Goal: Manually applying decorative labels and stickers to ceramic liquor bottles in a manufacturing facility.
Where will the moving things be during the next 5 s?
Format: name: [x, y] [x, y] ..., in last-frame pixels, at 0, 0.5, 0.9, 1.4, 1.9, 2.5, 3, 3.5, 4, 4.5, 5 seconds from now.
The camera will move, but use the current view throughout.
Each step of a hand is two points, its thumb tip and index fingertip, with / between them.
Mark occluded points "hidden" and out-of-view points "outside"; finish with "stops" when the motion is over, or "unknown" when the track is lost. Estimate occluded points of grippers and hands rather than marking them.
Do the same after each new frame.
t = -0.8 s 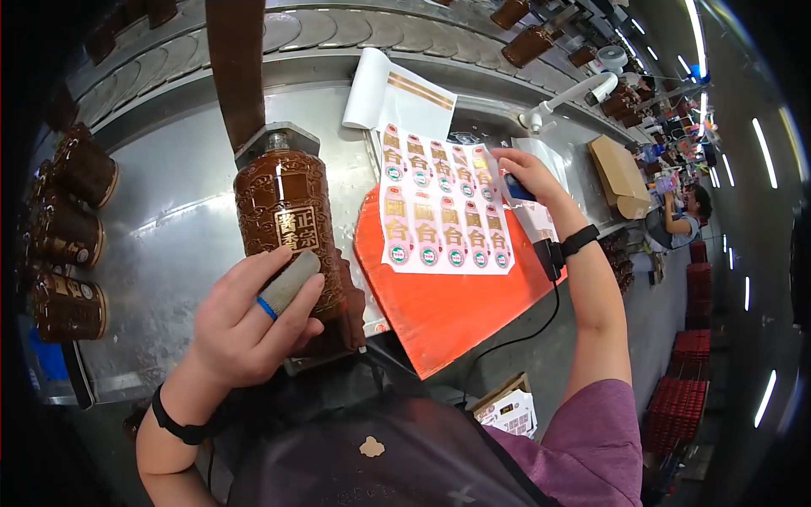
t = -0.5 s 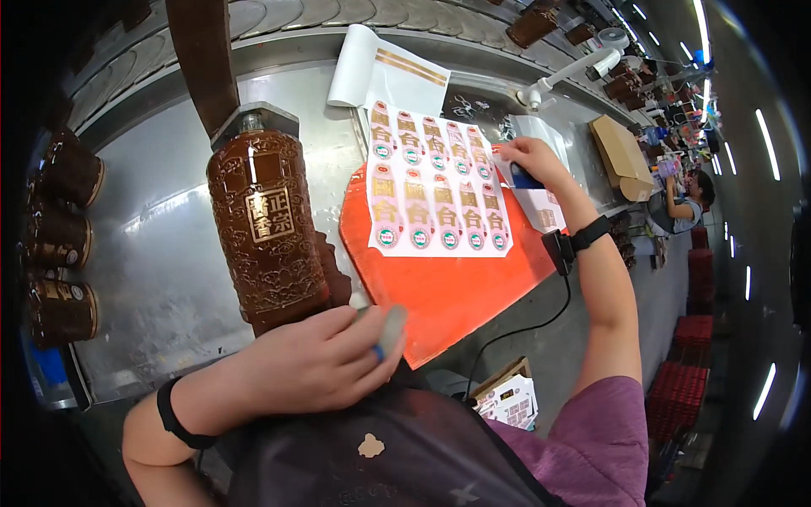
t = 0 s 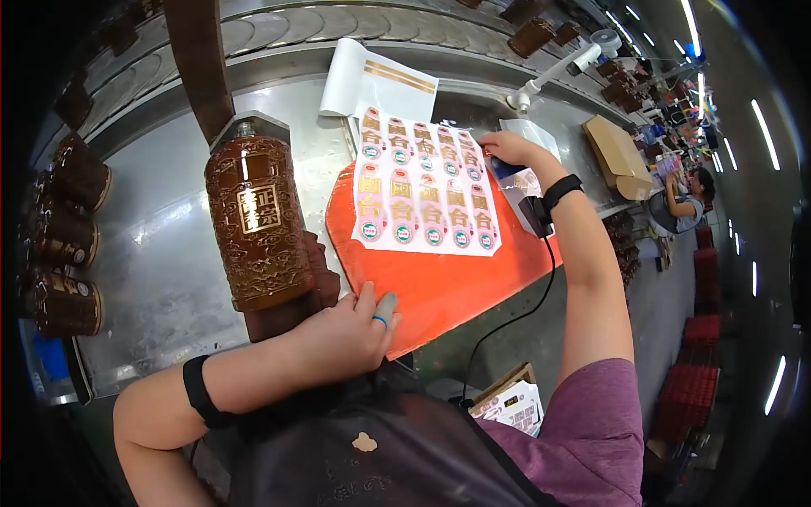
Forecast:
white sheet of gold and pink decals: [422, 186] [440, 201] [439, 194] [426, 196] [422, 195] [416, 187] stops
gold-lettered decal label: [470, 155] [499, 179] [497, 169] [474, 154] [482, 157] [468, 112] [313, 176] [219, 223] [248, 220] [253, 205] [256, 201]
dark blue squeegee: [506, 169] [539, 193] [528, 184] [506, 162] [511, 175] [517, 160] [424, 229] [356, 250] [316, 237] [320, 228] [318, 226]
left hand: [369, 337]/[388, 312] [360, 339]/[381, 310] [356, 341]/[379, 311] [359, 340]/[384, 312] [364, 346]/[384, 313] [333, 347]/[353, 320] [271, 297]/[217, 217] [290, 312]/[218, 172] [286, 272]/[214, 170] [279, 246]/[212, 156] [284, 244]/[213, 153]
right hand: [486, 151]/[476, 145] [519, 170]/[510, 167] [500, 161]/[497, 151] [475, 142]/[467, 136] [481, 156]/[484, 155] [487, 116]/[482, 101] [384, 184]/[372, 167] [314, 214]/[311, 186] [277, 203]/[279, 179] [273, 189]/[292, 176] [261, 181]/[280, 169]

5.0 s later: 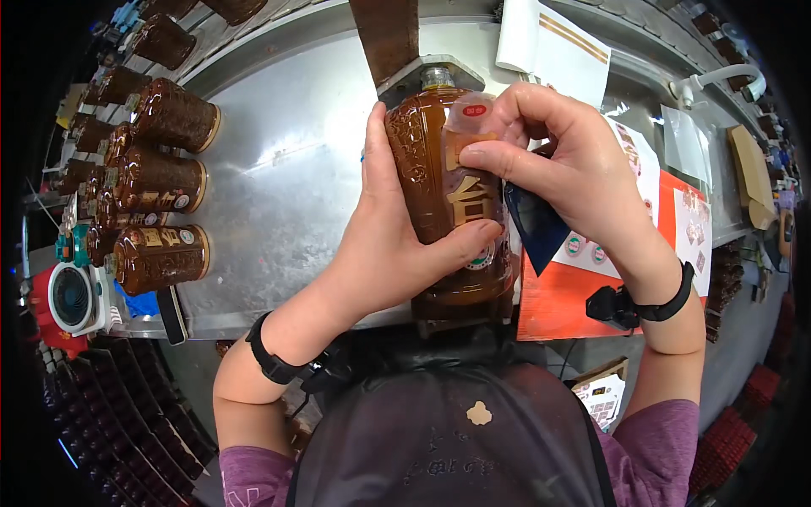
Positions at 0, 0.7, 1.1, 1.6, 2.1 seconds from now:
dark blue squeegee: [536, 226] [544, 213] [544, 211] [550, 206] [546, 204]
left hand: [476, 225]/[384, 102] [476, 208]/[385, 106] [477, 208]/[386, 104] [454, 141]/[415, 100] [450, 124]/[420, 96]
right hand: [469, 156]/[487, 141] [474, 140]/[489, 137] [477, 139]/[491, 134] [482, 130]/[496, 108] [481, 133]/[490, 108]

